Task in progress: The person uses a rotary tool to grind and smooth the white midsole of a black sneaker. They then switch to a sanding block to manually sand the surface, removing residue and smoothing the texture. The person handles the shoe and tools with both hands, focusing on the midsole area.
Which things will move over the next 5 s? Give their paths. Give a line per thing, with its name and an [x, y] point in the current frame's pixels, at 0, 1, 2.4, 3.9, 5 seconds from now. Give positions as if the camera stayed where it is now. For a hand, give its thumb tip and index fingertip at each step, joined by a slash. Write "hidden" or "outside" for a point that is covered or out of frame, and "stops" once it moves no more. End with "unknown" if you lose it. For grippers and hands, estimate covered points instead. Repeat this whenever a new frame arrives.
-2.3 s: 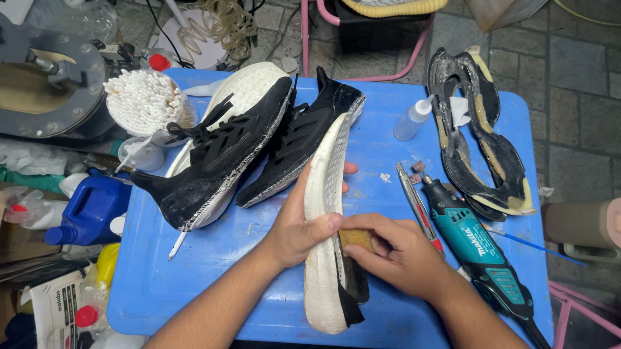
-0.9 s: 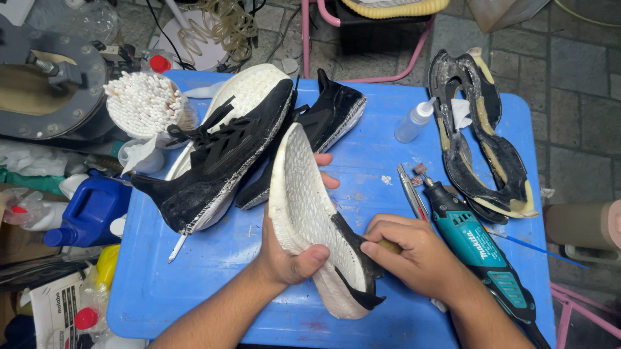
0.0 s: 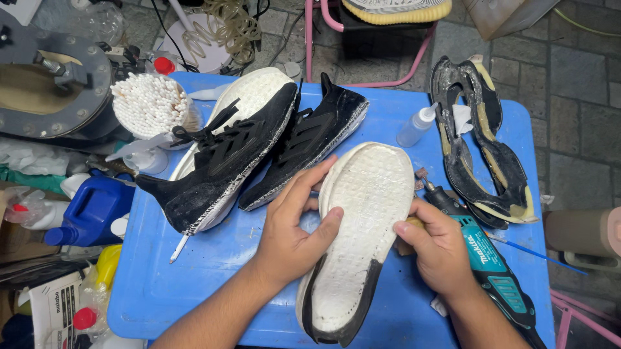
white midsole with black heel trim: [357, 238] [365, 260] [359, 265] [360, 252] [257, 237]
tan sanding block: [411, 229] hidden [411, 231] [421, 221] [390, 237]
left hand: [340, 213]/[331, 160] [332, 205]/[331, 192] [330, 213]/[327, 203] [298, 261]/[296, 254] [160, 260]/[190, 255]
right hand: [400, 224]/[387, 211] [405, 227]/[391, 216] [382, 227]/[377, 212] [397, 209]/[392, 196] [379, 245]/[370, 215]

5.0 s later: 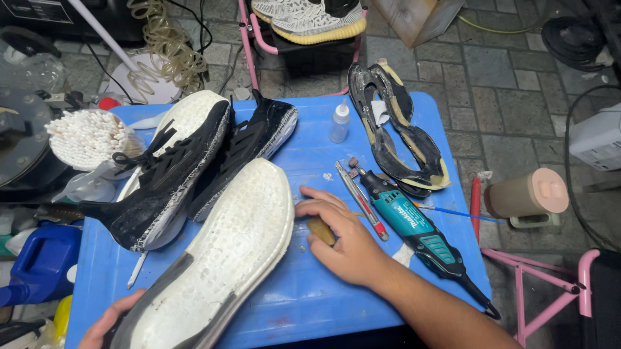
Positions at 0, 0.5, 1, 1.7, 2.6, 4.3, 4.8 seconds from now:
white midsole with black heel trim: [215, 260] [344, 240] [326, 237] [198, 181] stops
plain white midsole: [186, 118] [186, 118] [186, 118] [186, 118] [186, 118] [234, 161] [224, 166]
black sneaker upper: [163, 182] [163, 182] [176, 180] [292, 206] [365, 206] hidden hidden
black sneaker upper: [244, 153] [244, 153] [244, 153] [244, 153] [309, 189] hidden hidden
left hand: [112, 301]/[147, 290] [264, 332]/[236, 293] [173, 232]/[122, 197] [275, 311]/[215, 266] [296, 319]/[293, 293] [218, 280]/[122, 214] [228, 262]/[155, 216]
right hand: [313, 239]/[299, 214] [349, 310]/[347, 231] [332, 274]/[345, 226] [293, 252]/[304, 182] [404, 257]/[354, 227] unknown

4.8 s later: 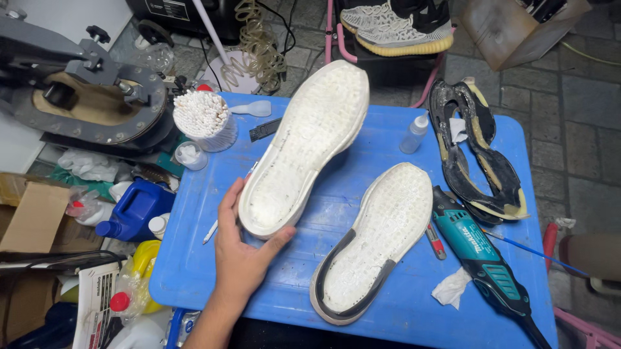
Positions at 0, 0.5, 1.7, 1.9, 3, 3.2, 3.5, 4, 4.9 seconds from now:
plain white midsole: [304, 147] [305, 163] [314, 185] [324, 193] [343, 186] [343, 186] [340, 185] [343, 201] [340, 177]
teal rotary tool: [472, 246] [472, 246] [472, 246] [472, 246] [406, 213] [408, 221] [411, 233] [416, 227] [426, 237]
left hand: [294, 231]/[241, 180] [293, 234]/[248, 194] [315, 265]/[260, 207] [339, 270]/[275, 221] [398, 300]/[374, 257] [402, 312]/[378, 266] [327, 237]/[307, 205] [335, 227]/[314, 181] [323, 187]/[346, 169]

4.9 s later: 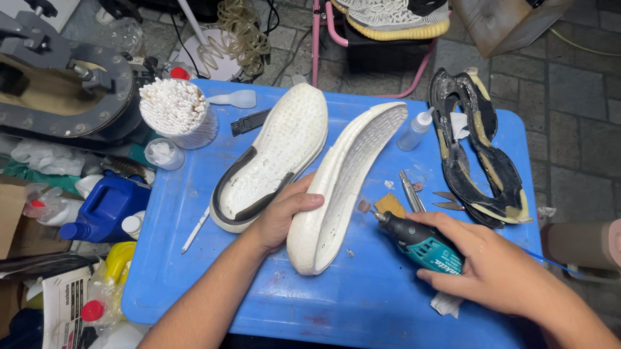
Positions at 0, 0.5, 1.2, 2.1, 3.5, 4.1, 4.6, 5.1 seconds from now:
plain white midsole: [338, 184] [340, 188] [339, 190] [341, 189] [345, 182] [345, 183] [337, 160] [339, 160]
teal rotary tool: [432, 252] [414, 240] [410, 249] [412, 240] [411, 254] [411, 256] [409, 243] [401, 245]
left hand: [320, 200]/[343, 173] [323, 205]/[348, 183] [322, 206]/[345, 187] [320, 205]/[344, 186] [331, 214]/[340, 161] [331, 216]/[340, 158] [317, 217]/[327, 153] [321, 222]/[321, 149]
right hand: [421, 277]/[411, 218] [423, 262]/[397, 203] [418, 269]/[390, 210] [420, 264]/[392, 203] [422, 274]/[392, 218] [424, 280]/[391, 222] [426, 265]/[395, 205] [417, 267]/[386, 211]

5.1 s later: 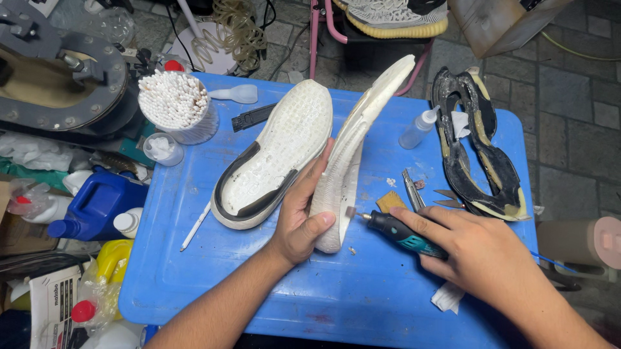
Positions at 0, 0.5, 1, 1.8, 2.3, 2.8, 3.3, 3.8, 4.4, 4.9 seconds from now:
plain white midsole: [349, 155] [352, 155] [346, 148] [353, 148] [349, 146] [352, 147] [347, 147] [353, 154] [335, 193] [339, 205]
teal rotary tool: [417, 239] [413, 245] [418, 237] [413, 234] [415, 234] [414, 232] [414, 235] [412, 234] [420, 222] [416, 232]
left hand: [333, 217]/[330, 143] [334, 221]/[331, 144] [331, 219]/[324, 142] [336, 223]/[327, 145] [332, 221]/[326, 144] [334, 221]/[327, 144] [328, 221]/[316, 142] [332, 232]/[323, 147] [352, 228]/[324, 142] [354, 249]/[332, 156]
right hand: [422, 263]/[393, 207] [422, 267]/[393, 211] [426, 262]/[399, 207] [420, 257]/[393, 204] [420, 255]/[394, 198] [419, 254]/[394, 198] [419, 259]/[393, 203] [417, 256]/[389, 200] [424, 246]/[401, 188] [418, 254]/[395, 197]

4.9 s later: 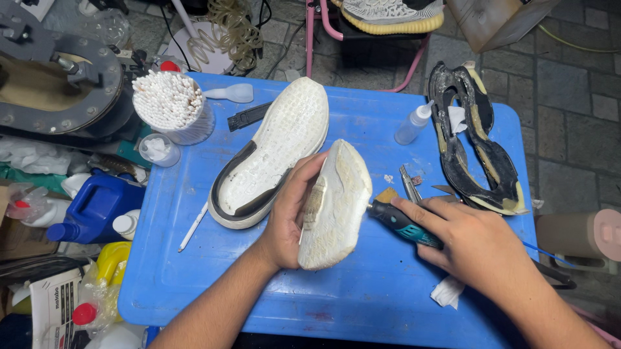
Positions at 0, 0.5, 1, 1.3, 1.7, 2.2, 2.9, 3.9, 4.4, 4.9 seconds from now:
plain white midsole: [335, 204] [323, 222] [322, 223] [323, 224] [325, 228] [327, 231] [325, 239] [303, 234] [307, 229] [311, 235]
teal rotary tool: [413, 230] [424, 212] [422, 212] [417, 220] [421, 215] [419, 220] [445, 247] [450, 254] [428, 229] [421, 226]
left hand: [351, 248]/[327, 155] [344, 227]/[329, 177] [347, 232]/[332, 181] [346, 231]/[333, 181] [349, 232]/[333, 183] [352, 235]/[335, 185] [332, 266]/[341, 200] [297, 198]/[308, 189] [309, 203]/[328, 172] [318, 201]/[330, 183]
right hand: [416, 251]/[392, 194] [426, 235]/[405, 177] [426, 234]/[403, 178] [422, 242]/[395, 185] [426, 238]/[401, 181] [428, 241]/[400, 184] [442, 271]/[417, 209] [433, 272]/[423, 213] [409, 250]/[402, 190] [411, 249]/[392, 188]

